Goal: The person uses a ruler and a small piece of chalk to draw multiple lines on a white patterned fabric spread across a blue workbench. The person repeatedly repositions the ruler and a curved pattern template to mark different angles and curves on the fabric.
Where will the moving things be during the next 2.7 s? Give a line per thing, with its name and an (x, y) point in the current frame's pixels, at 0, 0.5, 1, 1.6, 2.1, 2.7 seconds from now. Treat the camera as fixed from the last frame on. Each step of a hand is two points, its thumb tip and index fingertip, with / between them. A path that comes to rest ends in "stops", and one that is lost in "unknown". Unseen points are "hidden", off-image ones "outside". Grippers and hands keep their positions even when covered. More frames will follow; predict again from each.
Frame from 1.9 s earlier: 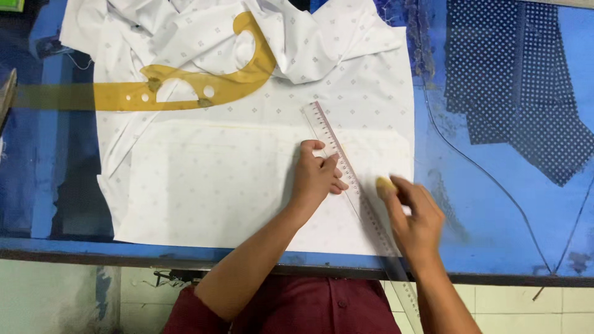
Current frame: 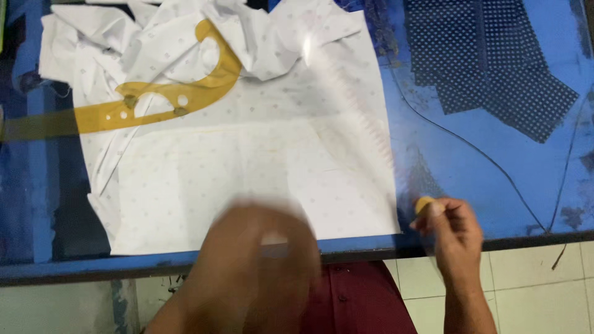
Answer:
clear plastic ruler with red markings: (377, 156) (370, 106) (422, 96) (408, 74) hidden hidden
yellow tailor's chalk: (423, 204) (426, 174) (442, 146) hidden hidden hidden
right hand: (427, 209)/(424, 211) (438, 173)/(437, 176) (448, 145)/(451, 147) (395, 145)/(416, 130) (314, 170)/(335, 132) (214, 218)/(205, 190)

